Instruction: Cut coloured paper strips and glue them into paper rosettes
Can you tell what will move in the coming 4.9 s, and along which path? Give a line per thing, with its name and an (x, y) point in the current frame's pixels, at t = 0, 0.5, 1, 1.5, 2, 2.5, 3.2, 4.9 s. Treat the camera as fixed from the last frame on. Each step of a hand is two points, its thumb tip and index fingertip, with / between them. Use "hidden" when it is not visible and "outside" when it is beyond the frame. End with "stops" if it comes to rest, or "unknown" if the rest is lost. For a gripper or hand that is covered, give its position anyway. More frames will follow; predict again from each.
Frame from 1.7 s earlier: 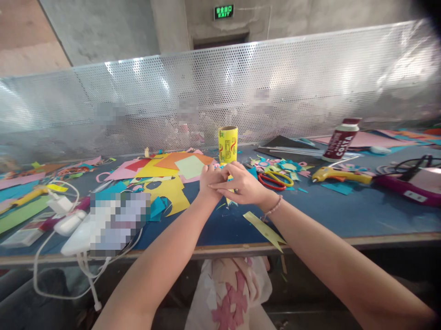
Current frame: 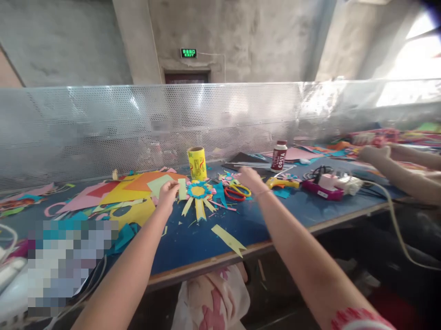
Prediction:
yellow hot glue gun: (280, 182) (275, 183) (265, 165) (252, 141) (217, 174) (214, 176) (214, 177) hidden
light green paper strip loop: (182, 188) (182, 188) (180, 188) (182, 194) (192, 195) (194, 194) (192, 193) (181, 186)
left hand: (182, 184)/(178, 184) (182, 183)/(179, 182) (179, 181)/(180, 180) (185, 186)/(186, 185) (196, 196)/(191, 191) (197, 196)/(192, 190) (195, 195)/(190, 189) (181, 186)/(176, 187)
right hand: (241, 175)/(240, 176) (276, 182)/(282, 185) unknown

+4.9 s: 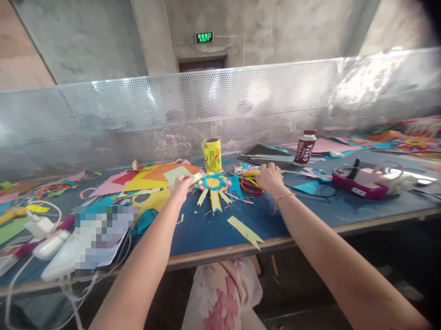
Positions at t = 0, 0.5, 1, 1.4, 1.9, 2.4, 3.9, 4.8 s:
multicoloured paper rosette with yellow tails: (214, 183) (212, 183) (214, 178) (216, 174) (215, 176) (214, 178) (211, 190) (211, 181)
light green paper strip loop: (196, 177) (186, 174) (183, 173) (185, 175) (181, 168) (180, 170) (179, 164) (211, 146)
left hand: (196, 177)/(191, 178) (186, 174)/(181, 176) (183, 172)/(178, 174) (185, 173)/(179, 174) (182, 172)/(176, 170) (180, 172)/(173, 170) (178, 164)/(175, 163) (191, 165)/(191, 160)

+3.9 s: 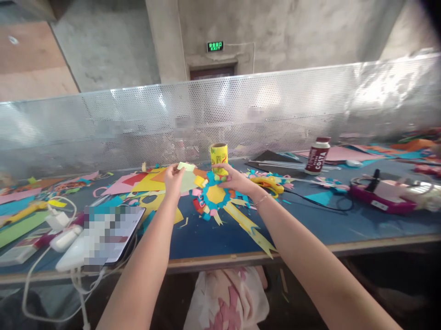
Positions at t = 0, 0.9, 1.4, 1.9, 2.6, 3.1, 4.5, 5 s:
multicoloured paper rosette with yellow tails: (216, 194) (216, 185) (229, 160) (219, 167) (214, 169) stops
light green paper strip loop: (185, 167) (218, 151) (254, 139) (241, 138) (238, 153) (236, 152) (231, 154) (231, 153)
left hand: (185, 167)/(182, 166) (198, 168)/(197, 164) (207, 174)/(203, 189) (213, 176)/(213, 172) (209, 177)/(204, 177) (211, 178)/(206, 179) stops
right hand: (218, 185)/(212, 168) (222, 178)/(217, 153) (238, 157)/(256, 137) (228, 163)/(240, 139) (237, 159)/(238, 155) (239, 160)/(235, 157) (232, 160)/(235, 156) (229, 161)/(229, 159)

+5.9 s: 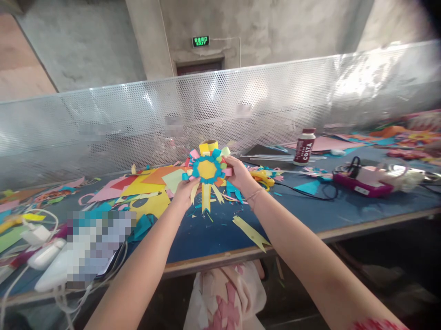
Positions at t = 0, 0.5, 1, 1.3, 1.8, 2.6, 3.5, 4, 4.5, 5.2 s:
multicoloured paper rosette with yellow tails: (207, 170) (205, 168) (206, 169) (206, 169) (206, 170) (207, 170) (207, 172) (198, 173) (199, 173) (207, 173)
light green paper strip loop: (225, 152) (222, 152) (222, 153) (221, 153) (225, 154) (225, 155) (228, 154) (221, 162) (219, 160) (230, 155)
right hand: (221, 157)/(223, 159) (215, 161)/(216, 159) (214, 161)/(215, 160) (213, 163)/(214, 158) (213, 163)/(215, 159) (213, 164)/(214, 158) (220, 165)/(217, 148) (211, 179)/(207, 163) (210, 184)/(206, 153) (217, 166)/(217, 141)

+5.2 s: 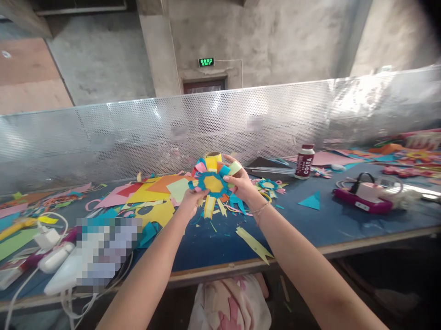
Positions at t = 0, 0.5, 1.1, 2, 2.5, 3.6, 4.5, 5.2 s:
multicoloured paper rosette with yellow tails: (213, 184) (214, 185) (214, 183) (212, 202) (211, 204) (210, 204) (203, 200) (198, 188)
light green paper strip loop: (234, 168) (235, 168) (237, 167) (222, 178) (222, 180) (222, 180) (216, 183) (217, 178)
left hand: (211, 190)/(204, 192) (210, 190)/(201, 194) (208, 187)/(204, 190) (199, 185)/(202, 178) (204, 187)/(199, 183) (201, 186)/(197, 184) (195, 181)/(194, 180) (186, 177)/(192, 176)
right hand: (223, 177)/(223, 155) (223, 176)/(223, 156) (224, 173)/(223, 156) (214, 188)/(208, 176) (214, 191)/(209, 179) (214, 191)/(210, 180) (211, 194)/(208, 182) (211, 183)/(210, 181)

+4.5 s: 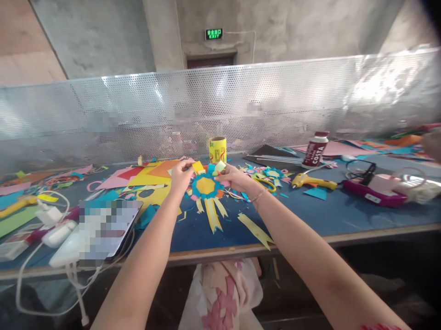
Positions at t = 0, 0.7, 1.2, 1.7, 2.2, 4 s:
multicoloured paper rosette with yellow tails: (205, 185) (201, 172) (202, 177) (211, 202) stops
light green paper strip loop: (220, 168) (222, 163) (224, 182) (226, 199) (226, 199) (230, 198)
left hand: (197, 165)/(197, 164) (188, 160)/(195, 159) (213, 183)/(217, 183) (207, 223)/(220, 212) (206, 201)/(214, 203) (229, 205)/(221, 200)
right hand: (214, 179)/(211, 167) (215, 168)/(214, 165) (226, 176)/(214, 168) (234, 198)/(216, 194) (229, 200)/(218, 204) unknown

